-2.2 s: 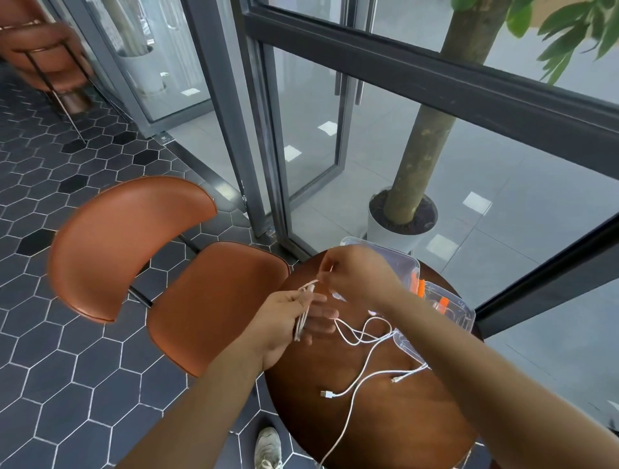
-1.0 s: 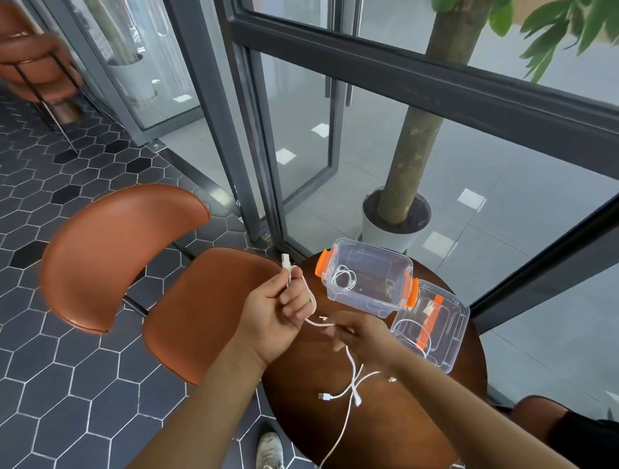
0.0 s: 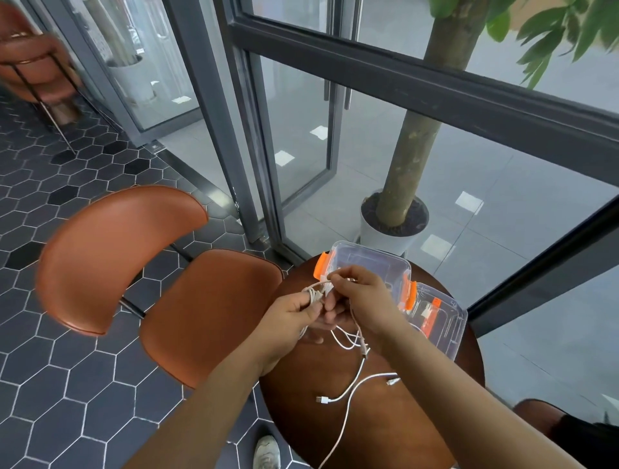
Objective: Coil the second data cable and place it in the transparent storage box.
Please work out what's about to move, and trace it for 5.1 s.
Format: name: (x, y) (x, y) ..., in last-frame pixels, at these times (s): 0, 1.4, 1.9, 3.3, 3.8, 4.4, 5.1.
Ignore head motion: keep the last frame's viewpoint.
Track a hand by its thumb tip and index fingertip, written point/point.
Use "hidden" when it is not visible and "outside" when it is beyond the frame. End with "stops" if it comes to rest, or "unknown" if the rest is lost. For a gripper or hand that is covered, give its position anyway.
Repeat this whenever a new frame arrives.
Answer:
white USB data cable: (315, 295) (327, 290) (313, 289) (333, 313) (333, 307) (345, 301) (340, 320)
left hand: (319, 301)/(333, 308) (312, 289)/(326, 290) (303, 289)/(311, 292) (320, 306)/(328, 310) (320, 306)/(325, 308) (331, 301)/(342, 302) (324, 311)/(329, 320)
right hand: (335, 276)/(327, 283) (344, 296)/(337, 305) (348, 321)/(347, 313) (347, 309)/(346, 295) (350, 297)/(351, 288) (373, 293)/(372, 293) (347, 312)/(339, 306)

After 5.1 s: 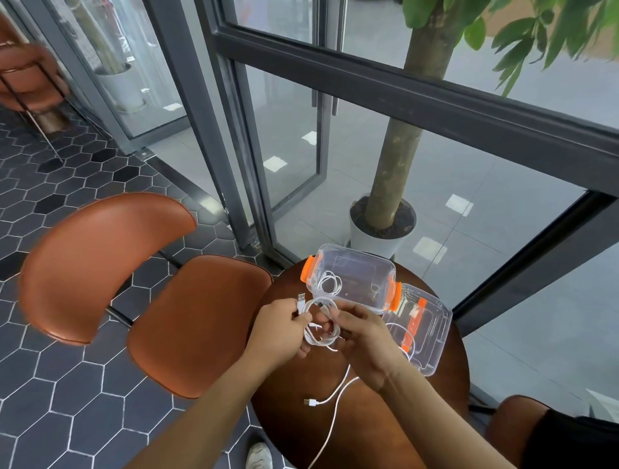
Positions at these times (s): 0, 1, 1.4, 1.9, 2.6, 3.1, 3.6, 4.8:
white USB data cable: (321, 321) (327, 319) (328, 323) (328, 323) (332, 325) (361, 315) (354, 291) (352, 292)
left hand: (306, 312)/(311, 321) (313, 314)/(317, 293) (317, 317)/(316, 292) (314, 321)/(317, 303) (315, 319)/(314, 301) (349, 308)/(346, 293) (337, 283)/(341, 273) (333, 286)/(328, 259)
right hand: (328, 313)/(320, 307) (332, 305)/(336, 305) (337, 309)/(337, 310) (329, 320)/(335, 310) (346, 316)/(347, 315) (377, 310)/(379, 306) (370, 290)/(370, 286) (368, 284)/(361, 281)

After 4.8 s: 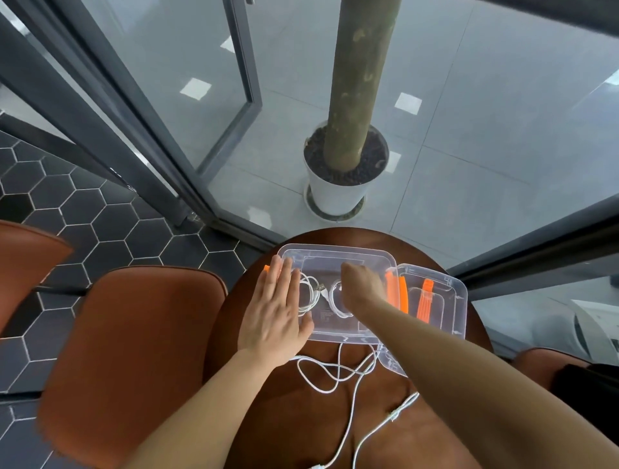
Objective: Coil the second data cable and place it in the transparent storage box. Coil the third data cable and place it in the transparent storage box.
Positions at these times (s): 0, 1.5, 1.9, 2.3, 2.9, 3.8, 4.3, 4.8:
white USB data cable: (338, 300) (346, 312) stops
white USB data cable: (360, 411) (360, 411) (360, 411) (360, 411) (326, 432) (304, 458) (335, 384) (297, 406)
left hand: (311, 312)/(294, 268) (306, 364)/(288, 318) (324, 431)/(307, 399) outside/(317, 457) (313, 463)/(310, 464) outside (267, 433)/(315, 452) (271, 416)/(308, 431)
right hand: (358, 286)/(347, 282) (366, 329)/(358, 321) (396, 393)/(385, 388) (368, 437)/(358, 436) (335, 452)/(329, 445) outside (294, 361)/(323, 383) (282, 418)/(291, 429)

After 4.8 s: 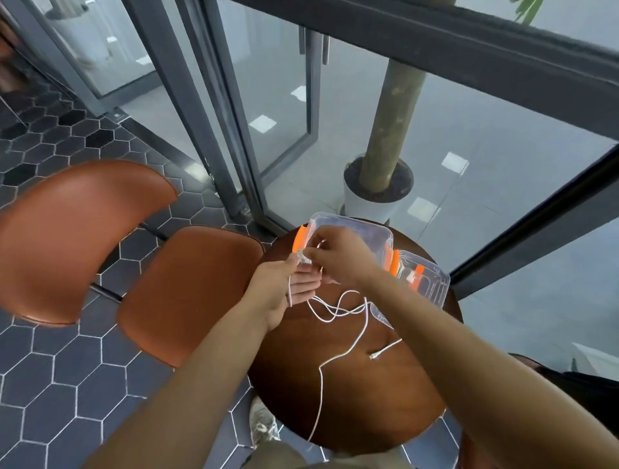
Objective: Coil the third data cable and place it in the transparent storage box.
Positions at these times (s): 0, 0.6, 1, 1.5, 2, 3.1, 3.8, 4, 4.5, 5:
white USB data cable: (309, 280) (297, 291) (296, 307) (292, 307) (303, 311) (297, 297) (288, 304) (279, 295) (280, 282) (275, 288)
left hand: (298, 258)/(315, 273) (277, 251)/(294, 254) (285, 263)/(308, 270) (295, 283)/(317, 291) (292, 279)/(319, 280) (284, 268)/(307, 276) (274, 260)/(322, 290) (254, 253)/(312, 276) (260, 253)/(296, 259) (239, 251)/(284, 256)
right hand: (306, 250)/(309, 256) (311, 308)/(307, 323) (317, 313)/(332, 326) (309, 269)/(315, 287) (300, 283)/(297, 284) (330, 287)/(345, 297) (293, 263)/(306, 275) (292, 278)/(290, 267) (303, 306)/(294, 296) (324, 329)/(321, 336)

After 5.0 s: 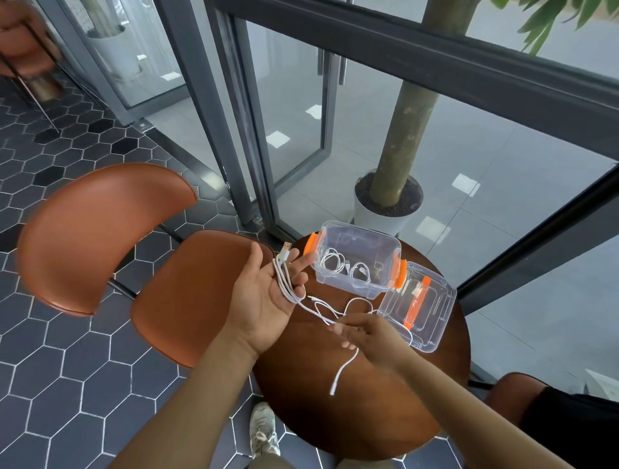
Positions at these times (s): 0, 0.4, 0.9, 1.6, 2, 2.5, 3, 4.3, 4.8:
white USB data cable: (288, 283) (309, 305) (307, 308) (307, 279) (308, 278) (315, 290) (326, 293) (341, 293) (337, 294)
left hand: (258, 245)/(298, 254) (270, 247)/(343, 288) (293, 258)/(335, 298) (293, 248)/(329, 259) (307, 260)/(318, 255) (312, 281)/(320, 278) (321, 285)/(331, 285) (336, 296)/(340, 296) (332, 294)/(335, 297)
right hand: (332, 326)/(328, 332) (336, 300)/(340, 306) (321, 264)/(323, 272) (318, 304)/(317, 300) (331, 298)/(320, 298) (331, 290)/(327, 289) (339, 293)/(333, 291) (354, 291)/(350, 269) (341, 292)/(344, 262)

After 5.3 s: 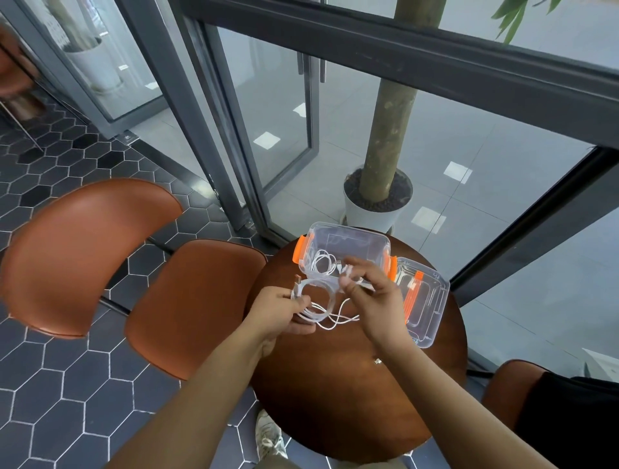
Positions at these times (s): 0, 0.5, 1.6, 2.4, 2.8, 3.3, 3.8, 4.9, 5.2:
white USB data cable: (315, 299) (330, 299) (324, 328) (326, 320) (333, 312) (355, 303) (343, 265) (324, 262) (323, 263)
left hand: (309, 301)/(312, 309) (316, 301)/(318, 312) (315, 320)/(313, 336) (315, 313)/(317, 324) (315, 305)/(321, 305) (337, 298)/(342, 292) (316, 261)/(320, 257) (318, 259)/(310, 233) (318, 261)/(309, 234)
right hand: (343, 280)/(343, 279) (357, 281)/(352, 285) (324, 316)/(318, 306) (334, 317)/(332, 304) (343, 309)/(343, 304) (365, 299)/(365, 296) (353, 264)/(352, 262) (331, 262)/(332, 259) (333, 263)/(333, 259)

